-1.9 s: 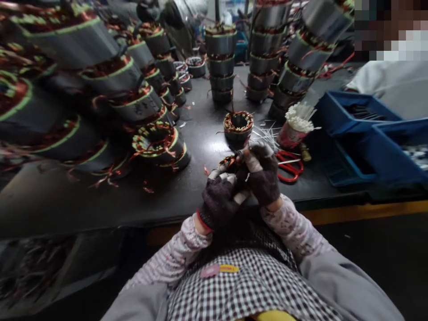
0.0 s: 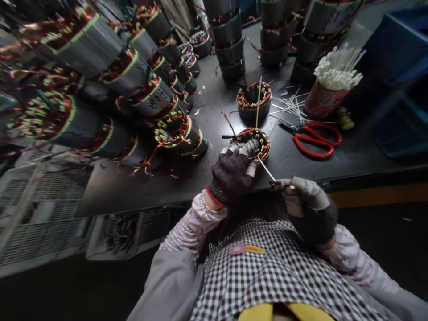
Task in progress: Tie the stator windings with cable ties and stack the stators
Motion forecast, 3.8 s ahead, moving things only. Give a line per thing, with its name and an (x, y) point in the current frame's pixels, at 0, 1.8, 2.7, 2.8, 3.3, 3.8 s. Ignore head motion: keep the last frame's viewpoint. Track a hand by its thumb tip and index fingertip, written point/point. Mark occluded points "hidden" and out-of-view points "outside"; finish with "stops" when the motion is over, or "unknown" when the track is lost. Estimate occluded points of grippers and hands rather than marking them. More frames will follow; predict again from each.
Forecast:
white cable tie: (266, 169) hidden (263, 162) (261, 160) (260, 155) (266, 168)
left hand: (256, 162)/(259, 147) (250, 158)/(253, 144) (256, 160)/(261, 154) (256, 160)/(261, 153) (257, 160)/(262, 152) (257, 163)/(261, 159)

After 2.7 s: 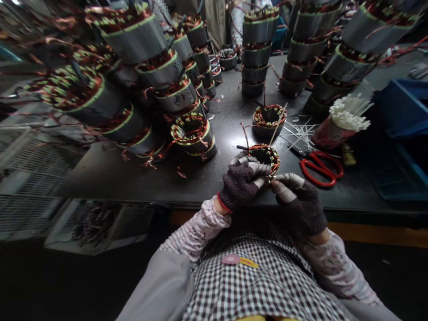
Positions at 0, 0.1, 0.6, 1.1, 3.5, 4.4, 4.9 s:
copper-wound stator: (263, 163) (262, 161) (260, 159) (263, 166) (269, 171) (273, 105) (275, 103)
red-handled scissors: (318, 167) (318, 167) (318, 167) (318, 167) (318, 182) (301, 163) (303, 162)
white cable tie: (276, 128) (276, 127) (276, 126) (280, 131) (264, 134) hidden hidden
left hand: (263, 175)/(270, 170) (263, 175)/(270, 170) (264, 175)/(271, 169) (264, 178)/(268, 175) (269, 187)/(265, 162) (277, 117)/(273, 110) (281, 115)/(272, 108)
right hand: (269, 181)/(267, 181) (268, 179)/(266, 181) (271, 176)/(265, 173) (281, 172)/(279, 173) (308, 180)/(313, 175) (308, 161)/(301, 157) (310, 161)/(303, 156)

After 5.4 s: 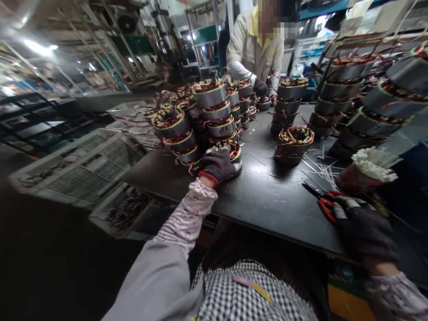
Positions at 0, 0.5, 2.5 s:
copper-wound stator: (226, 155) (267, 188) (281, 197)
red-handled scissors: (325, 202) (327, 201) (340, 207)
left hand: (248, 162)/(235, 151) (279, 215)/(277, 194) (280, 209)/(283, 197)

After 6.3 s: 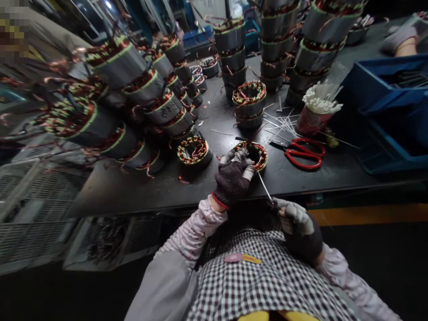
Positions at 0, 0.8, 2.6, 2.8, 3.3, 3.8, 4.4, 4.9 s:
copper-wound stator: (250, 159) (250, 158) (247, 161) (249, 161) (255, 160) (257, 161) stops
white cable tie: (265, 186) (258, 169) (246, 146) (287, 142) hidden hidden hidden hidden
white cable tie: hidden hidden hidden hidden hidden (268, 192) (267, 187) (260, 172)
left hand: (251, 165)/(250, 158) (256, 168)/(258, 167) (257, 175)/(259, 171) (246, 164)/(237, 146) (242, 158)/(238, 151) (259, 172)/(264, 170) (253, 168)/(260, 158) (255, 180)/(251, 154)
right hand: (275, 211)/(272, 208) (259, 169)/(258, 168) (250, 140)/(248, 141) (314, 121)/(313, 123) (364, 116)/(357, 116) (277, 218)/(273, 209) (272, 212)/(269, 197) (266, 202)/(262, 198)

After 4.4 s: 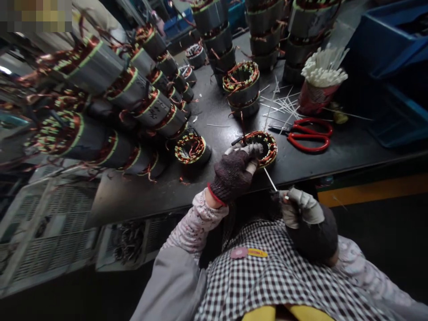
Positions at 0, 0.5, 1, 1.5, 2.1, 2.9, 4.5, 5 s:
copper-wound stator: (259, 152) (259, 152) (257, 151) (257, 150) (254, 152) (254, 151) (248, 151) (245, 155)
yellow-handled awl: (339, 115) (339, 115) (339, 115) (351, 131) (368, 154) (296, 191) hidden (351, 130)
white cable tie: (270, 179) (262, 163) (321, 144) (310, 138) (310, 138) (310, 138) (310, 138) hidden
left hand: (254, 159)/(260, 146) (257, 171)/(250, 144) (261, 161)/(265, 147) (269, 161)/(269, 154) (265, 163)/(267, 156) (260, 163)/(257, 149) (254, 160)/(257, 157) (246, 165)/(249, 153)
right hand: (279, 202)/(274, 188) (272, 193)/(267, 189) (306, 182)/(307, 177) (331, 110)/(338, 108) (349, 156)/(347, 151) (293, 194)/(285, 178) unknown

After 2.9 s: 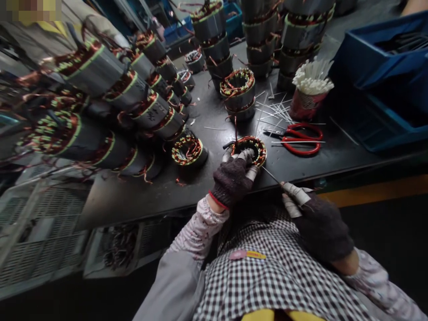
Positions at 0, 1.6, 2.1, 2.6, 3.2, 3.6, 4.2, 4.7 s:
copper-wound stator: (249, 154) (243, 154) stops
yellow-handled awl: (288, 192) hidden (337, 135) stops
white cable tie: (302, 143) (302, 143) hidden hidden (257, 178) (249, 158) (250, 167) (249, 168)
left hand: (254, 165)/(252, 152) (249, 163)/(252, 160) (241, 167)/(243, 156) (241, 165)/(243, 152) (242, 163)/(244, 148) (242, 161)/(243, 150) (247, 164)/(250, 162) (249, 163)/(250, 163)

